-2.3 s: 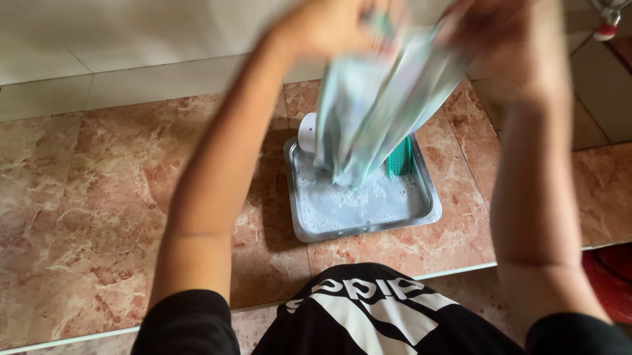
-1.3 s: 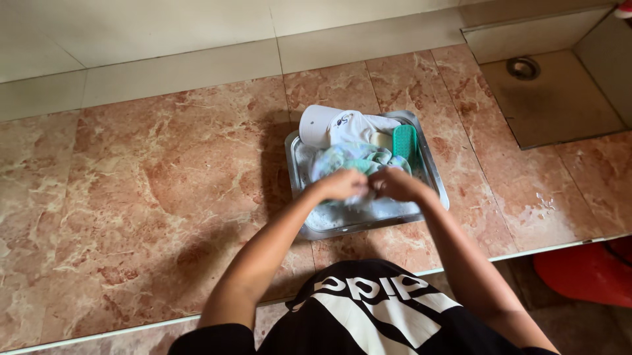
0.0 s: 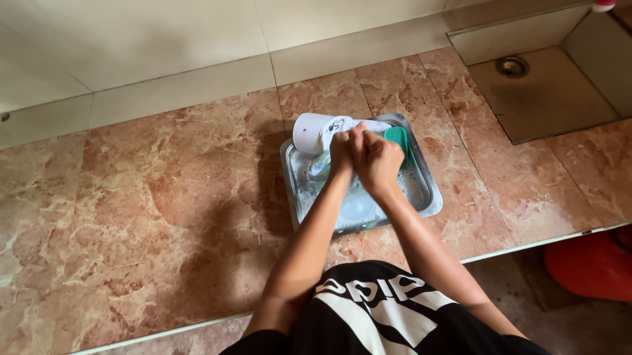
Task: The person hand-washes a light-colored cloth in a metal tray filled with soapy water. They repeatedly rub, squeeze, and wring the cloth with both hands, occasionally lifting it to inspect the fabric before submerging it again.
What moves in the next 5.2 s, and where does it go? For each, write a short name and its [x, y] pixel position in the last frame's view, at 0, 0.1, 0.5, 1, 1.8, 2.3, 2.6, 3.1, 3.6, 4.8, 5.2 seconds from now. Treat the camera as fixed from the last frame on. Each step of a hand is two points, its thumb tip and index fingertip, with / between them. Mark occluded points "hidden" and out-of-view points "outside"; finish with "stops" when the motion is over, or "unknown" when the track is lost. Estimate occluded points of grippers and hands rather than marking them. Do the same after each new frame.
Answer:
pastel tie-dye cloth: [341, 168] [359, 167] [356, 170] [359, 167] [360, 159] [357, 148] [364, 154] [373, 158] [349, 176] [354, 152] [363, 161]
left hand: [364, 123]/[358, 147] [362, 130]/[362, 150] [365, 127]/[370, 139] [370, 129]/[369, 148] [373, 137]/[369, 133] [336, 106]/[333, 109] [355, 117]/[358, 112] [377, 126]/[375, 124] [360, 122]/[365, 142] [338, 108]/[335, 121] [361, 121]/[360, 123]
right hand: [357, 130]/[367, 146] [367, 119]/[374, 139] [368, 119]/[370, 137] [372, 116]/[375, 139] [381, 150]/[379, 145] [400, 141]/[398, 143] [407, 129]/[403, 127] [392, 133]/[389, 135] [357, 132]/[365, 148] [403, 139]/[401, 141] [401, 139]/[400, 139]

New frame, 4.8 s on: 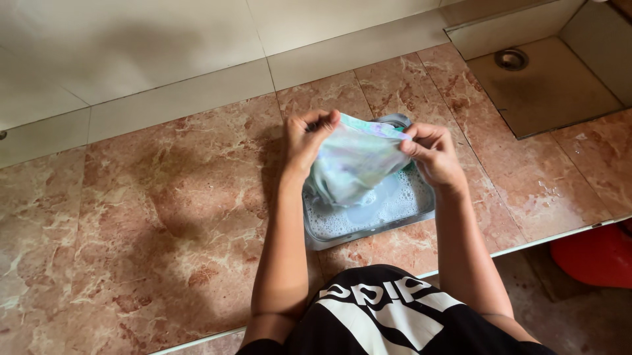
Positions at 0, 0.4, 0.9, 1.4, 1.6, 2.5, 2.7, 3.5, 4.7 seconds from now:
pastel tie-dye cloth: [355, 160] [365, 168] [365, 189] [352, 197] [354, 198] [364, 177] [365, 177] [367, 183] [356, 198]
left hand: [338, 116]/[335, 130] [361, 128]/[360, 130] [363, 122]/[366, 144] [358, 133]/[363, 148] [364, 140]/[373, 145] [358, 132]/[358, 131] [361, 134]/[363, 135] [365, 131]/[363, 143] [363, 137]/[363, 154]
right hand: [404, 144]/[403, 146] [403, 143]/[402, 144] [367, 143]/[369, 149] [356, 138]/[363, 154] [358, 145]/[365, 163] [387, 144]/[388, 147] [392, 142]/[392, 144] [383, 138]/[380, 148] [359, 139]/[367, 158]

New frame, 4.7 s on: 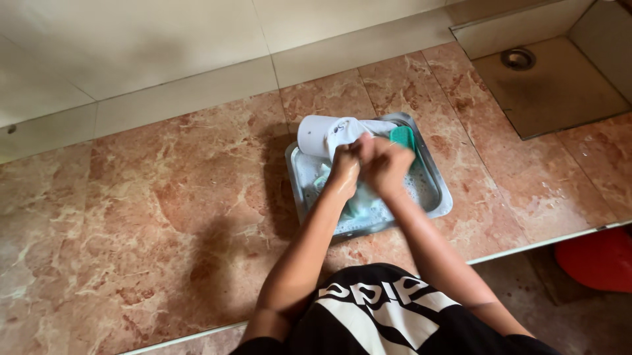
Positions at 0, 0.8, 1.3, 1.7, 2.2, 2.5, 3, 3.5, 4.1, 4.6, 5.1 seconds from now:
pastel tie-dye cloth: [357, 195] [359, 168] [368, 150] [372, 159] [371, 167] [370, 166] [371, 172] [375, 172] [371, 194] [367, 196] [356, 151]
left hand: [366, 135]/[365, 152] [367, 123]/[364, 126] [343, 93]/[335, 87] [328, 103]/[325, 117] [329, 111]/[338, 108] [336, 110]/[350, 111] [368, 136]/[364, 132] [370, 132]/[377, 129] [379, 135]/[390, 144] [376, 117]/[383, 125] [349, 110]/[352, 98]
right hand: [362, 136]/[369, 156] [382, 182]/[378, 169] [430, 124]/[426, 130] [446, 119]/[438, 122] [422, 131]/[422, 125] [425, 127]/[425, 130] [425, 125]/[423, 130] [417, 134]/[410, 134] [385, 125]/[385, 143] [370, 113]/[378, 133] [392, 110]/[394, 105]

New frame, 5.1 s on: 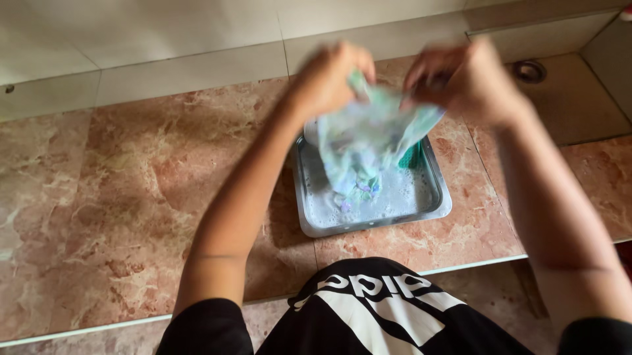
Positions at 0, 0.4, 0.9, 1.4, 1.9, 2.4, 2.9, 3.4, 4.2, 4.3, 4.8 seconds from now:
pastel tie-dye cloth: [367, 136] [362, 164] [365, 159] [378, 148] [381, 145] [371, 181] [371, 158] [375, 162] [368, 185] [375, 182] [375, 176]
left hand: [364, 95]/[369, 82] [363, 210]/[369, 201] [353, 197]/[360, 185] [374, 107]/[372, 119] [410, 113]/[394, 116] [391, 115]/[396, 125] [398, 96]/[385, 106] [401, 104]/[394, 105] [387, 103]/[382, 125] [389, 109]/[386, 130] [388, 111]/[385, 130]
right hand: [409, 96]/[412, 91] [384, 206]/[379, 194] [382, 204]/[379, 177] [416, 124]/[406, 126] [418, 97]/[411, 93] [374, 119]/[387, 134] [400, 123]/[396, 105] [403, 110]/[402, 116] [377, 122]/[387, 113] [394, 100]/[397, 123] [391, 102]/[393, 118]

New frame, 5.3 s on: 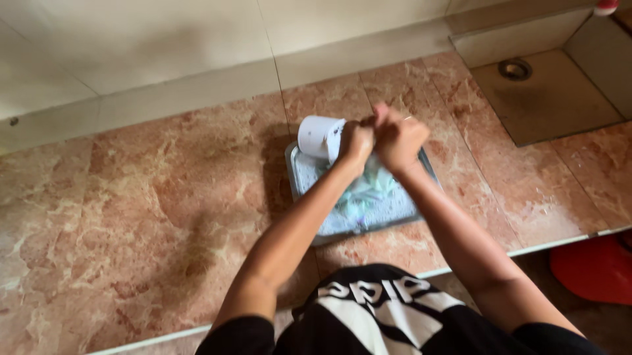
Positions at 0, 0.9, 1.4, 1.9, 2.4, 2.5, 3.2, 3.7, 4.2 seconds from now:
pastel tie-dye cloth: [367, 183] [365, 102] [358, 177] [363, 179] [365, 154] [367, 155] [367, 191] [368, 188] [362, 152]
left hand: [381, 119]/[380, 133] [371, 60]/[356, 46] [350, 220]/[359, 208] [363, 210]/[362, 210] [378, 103]/[378, 108] [378, 103]/[379, 107] [371, 125]/[372, 141] [378, 130]/[375, 149] [368, 100]/[368, 105]
right hand: [379, 111]/[382, 127] [446, 41]/[441, 35] [386, 220]/[367, 210] [373, 210]/[367, 209] [406, 117]/[399, 118] [401, 115]/[397, 118] [374, 123]/[383, 146] [380, 123]/[386, 141] [389, 136]/[388, 133]

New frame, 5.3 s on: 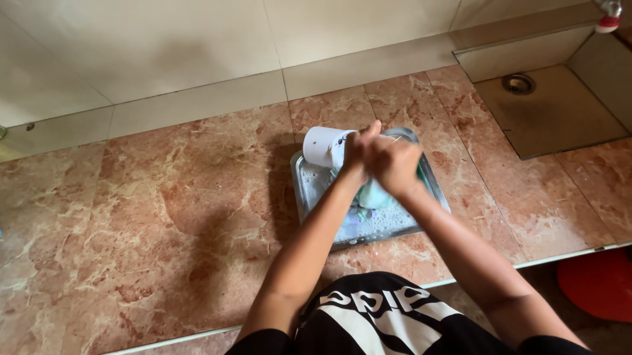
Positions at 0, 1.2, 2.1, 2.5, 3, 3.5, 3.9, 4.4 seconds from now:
pastel tie-dye cloth: [369, 193] [372, 187] [376, 169] [374, 171] [368, 193] [370, 195] [371, 193] [374, 182]
left hand: [376, 121]/[374, 140] [372, 128]/[376, 137] [355, 117]/[378, 131] [366, 124]/[370, 124] [369, 129]/[374, 138] [369, 140]/[374, 148] [374, 138]/[378, 147] [403, 142]/[401, 141]
right hand: [369, 132]/[381, 151] [374, 119]/[377, 137] [396, 98]/[394, 124] [391, 128]/[390, 131] [372, 125]/[370, 140] [367, 121]/[381, 133] [368, 111]/[383, 136] [404, 102]/[398, 109]

